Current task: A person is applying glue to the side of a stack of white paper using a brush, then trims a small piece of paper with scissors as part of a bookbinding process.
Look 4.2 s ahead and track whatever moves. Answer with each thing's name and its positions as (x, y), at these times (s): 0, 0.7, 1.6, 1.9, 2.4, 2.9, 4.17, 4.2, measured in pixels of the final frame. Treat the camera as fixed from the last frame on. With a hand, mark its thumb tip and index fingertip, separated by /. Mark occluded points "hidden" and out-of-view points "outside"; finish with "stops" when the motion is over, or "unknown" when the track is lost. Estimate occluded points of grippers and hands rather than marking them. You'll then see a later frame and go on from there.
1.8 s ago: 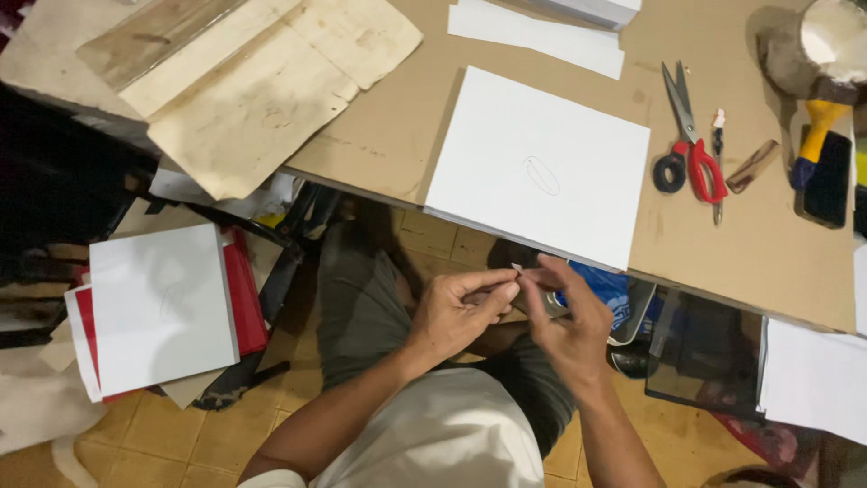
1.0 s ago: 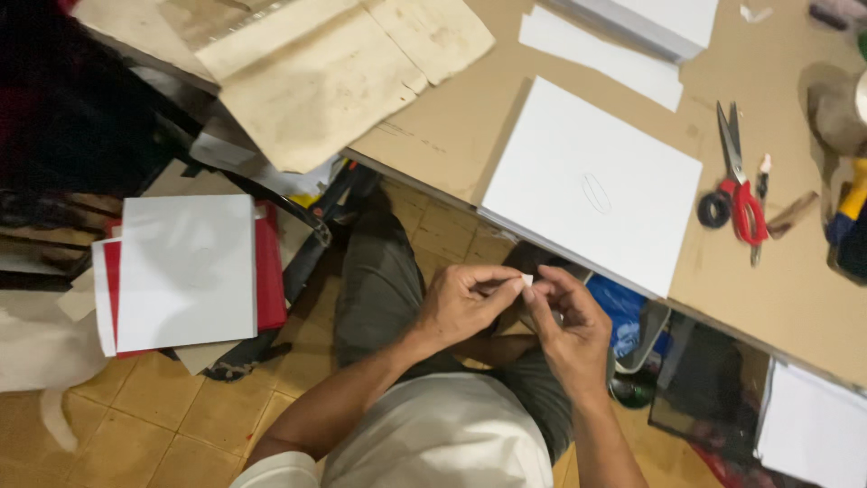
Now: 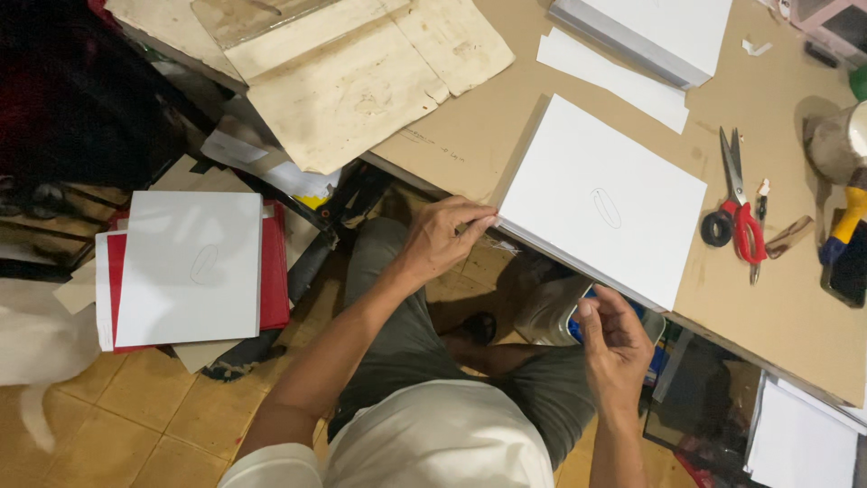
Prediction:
small white paper piece: (496, 220) (494, 221) (542, 266) (572, 267) (654, 316) (660, 339) (692, 347) (692, 347)
red and black scissors: (737, 201) (737, 201) (740, 198) (744, 201) (750, 339) (735, 330) (655, 394) (655, 394)
left hand: (493, 221)/(496, 210) (487, 227)/(489, 211) (537, 271)/(538, 259) (567, 272)/(566, 265) (648, 321)/(642, 313) (660, 354)/(655, 343) (691, 350)/(687, 350) (691, 351)/(687, 350)
right hand: (588, 308)/(594, 291) (594, 310)/(602, 292) (730, 232)/(745, 220) (734, 237)/(752, 211) (654, 353)/(726, 340) (654, 350)/(719, 328) (625, 430)/(611, 385) (625, 430)/(611, 385)

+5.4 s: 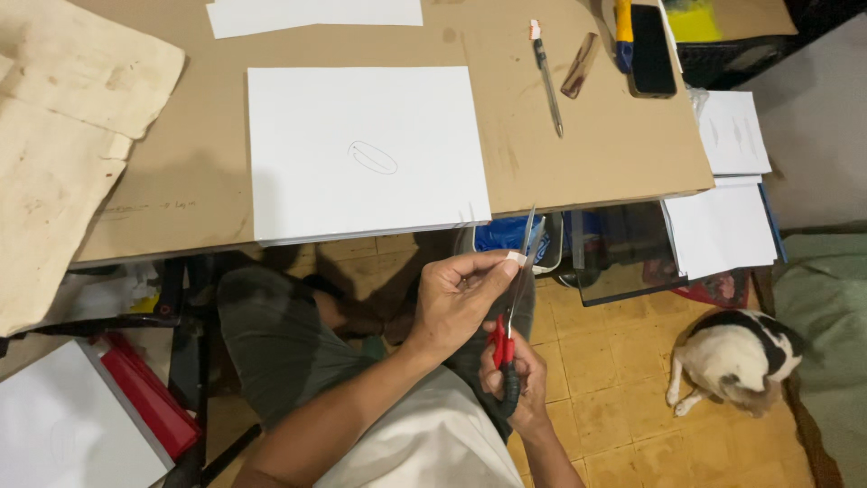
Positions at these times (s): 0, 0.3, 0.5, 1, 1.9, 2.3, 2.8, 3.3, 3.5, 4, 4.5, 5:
small white paper piece: (516, 258) (517, 260) (518, 258) (515, 259) (474, 256) (478, 257) (475, 255) (466, 259) (465, 258) (439, 248) (417, 265) (349, 322)
red and black scissors: (509, 320) (509, 321) (512, 319) (508, 322) (480, 313) (482, 311) (481, 312) (562, 192) (531, 125) (513, 102) stops
left hand: (512, 265)/(519, 258) (514, 266)/(521, 261) (515, 264)/(525, 260) (513, 262)/(520, 262) (468, 262)/(475, 254) (473, 263)/(478, 256) (473, 262)/(477, 255) (465, 265)/(462, 254) (463, 268)/(459, 256) (436, 258)/(436, 248) (416, 268)/(417, 264) (345, 325)/(347, 328)
right hand: (491, 375)/(485, 327) (490, 376)/(486, 328) (496, 377)/(487, 326) (483, 371)/(485, 329) (469, 378)/(458, 320) (469, 374)/(462, 319) (459, 367)/(461, 323) (547, 252)/(573, 220) (539, 168)/(553, 162) (500, 194)/(496, 202) (519, 282)/(487, 262) (628, 89)/(680, 51)

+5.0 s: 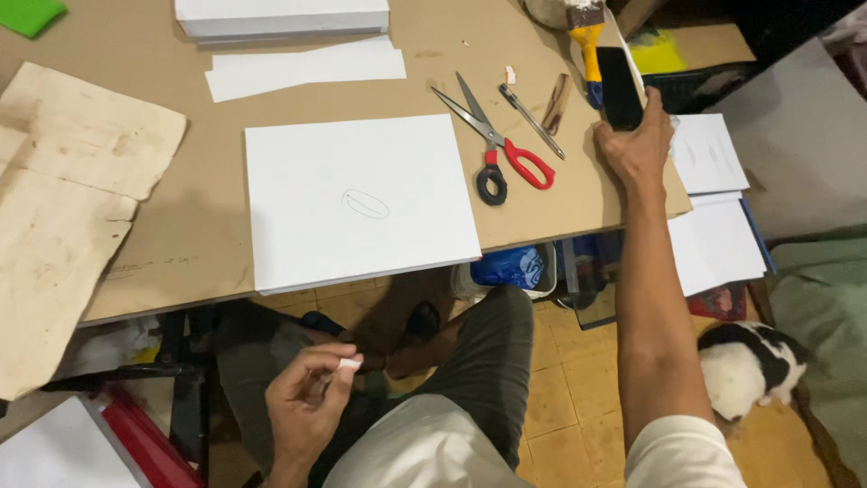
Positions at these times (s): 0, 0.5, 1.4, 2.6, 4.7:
small white paper piece: (349, 363) (321, 349) (268, 344) (212, 350) (254, 316)
black smartphone: (619, 88) (635, 149) (628, 140) (627, 155) (627, 155)
left hand: (346, 367)/(347, 370) (325, 351)/(317, 357) (264, 344)/(263, 341) (208, 353)/(199, 351) (250, 324)/(254, 315)
right hand: (602, 124)/(646, 88) (619, 176)/(666, 154) (611, 146)/(662, 116) (666, 189)/(689, 181) unknown

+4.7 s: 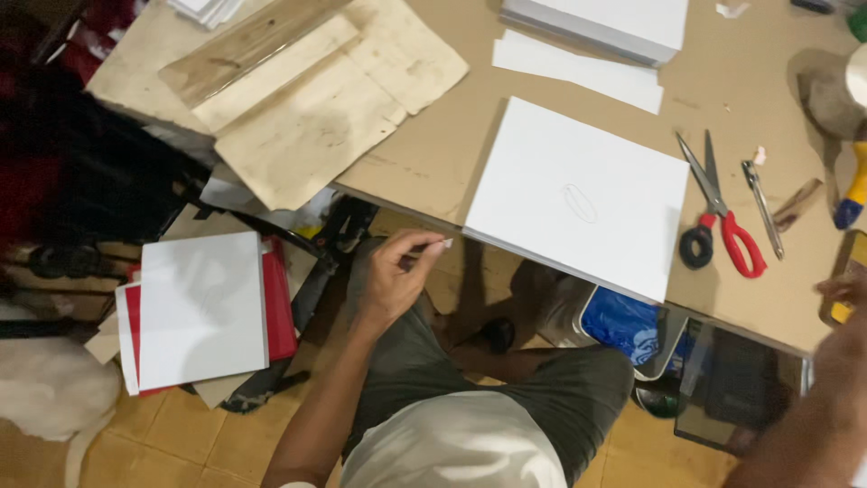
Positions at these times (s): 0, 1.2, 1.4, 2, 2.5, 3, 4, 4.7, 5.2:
small white paper piece: (446, 243) (466, 229) (462, 231) (467, 230) (468, 230) (466, 232) (468, 233) (469, 230) hidden
left hand: (441, 246)/(445, 241) (464, 236)/(465, 225) (464, 243)/(461, 221) (466, 237)/(466, 228) (466, 238)/(467, 228) (466, 241)/(463, 230) (467, 234)/(465, 225) stops

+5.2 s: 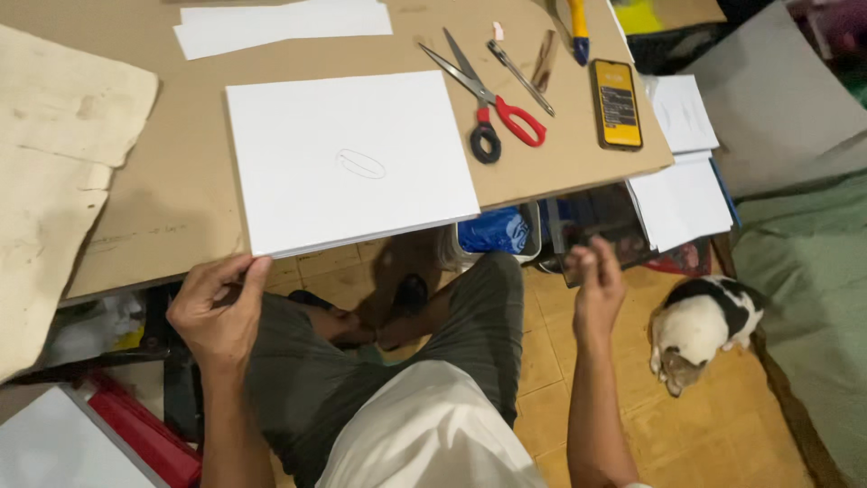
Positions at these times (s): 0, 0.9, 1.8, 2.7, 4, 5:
white paper strip: (286, 22) (286, 22) (286, 22) (286, 22) (279, 6) (87, 153)
stained cream paper sheet: (57, 183) (57, 183) (57, 183) (57, 183) (57, 183) (85, 191)
left hand: (263, 260)/(252, 259) (276, 264)/(254, 256) (241, 280)/(233, 259) (267, 256)/(253, 247) (192, 2)/(176, 4) (160, 312)/(141, 281)
right hand: (587, 255)/(590, 241) (657, 200)/(677, 185) (598, 216)/(607, 190) (472, 217)/(491, 171) (378, 136)/(373, 118) (51, 211)/(71, 206)

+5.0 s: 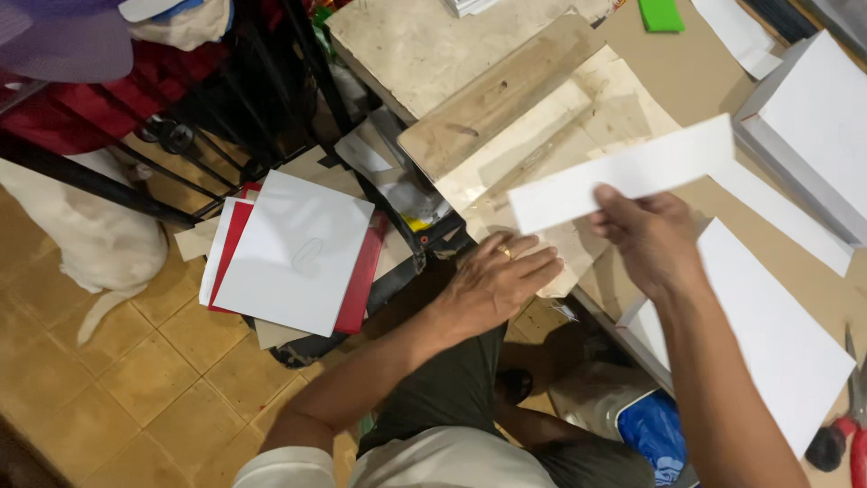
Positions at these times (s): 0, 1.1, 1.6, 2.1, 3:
white paper strip: (622, 174) (532, 136) (536, 134) (548, 130) (600, 143)
stained cream paper sheet: (562, 169) (593, 180) stops
left hand: (529, 278)/(562, 262) (530, 252)/(507, 188) (535, 242)/(514, 175) (549, 237)/(522, 168) (553, 227)/(524, 167)
right hand: (599, 194)/(600, 197) (526, 155)/(538, 158) (603, 97)/(617, 96) (617, 100)/(629, 89) outside

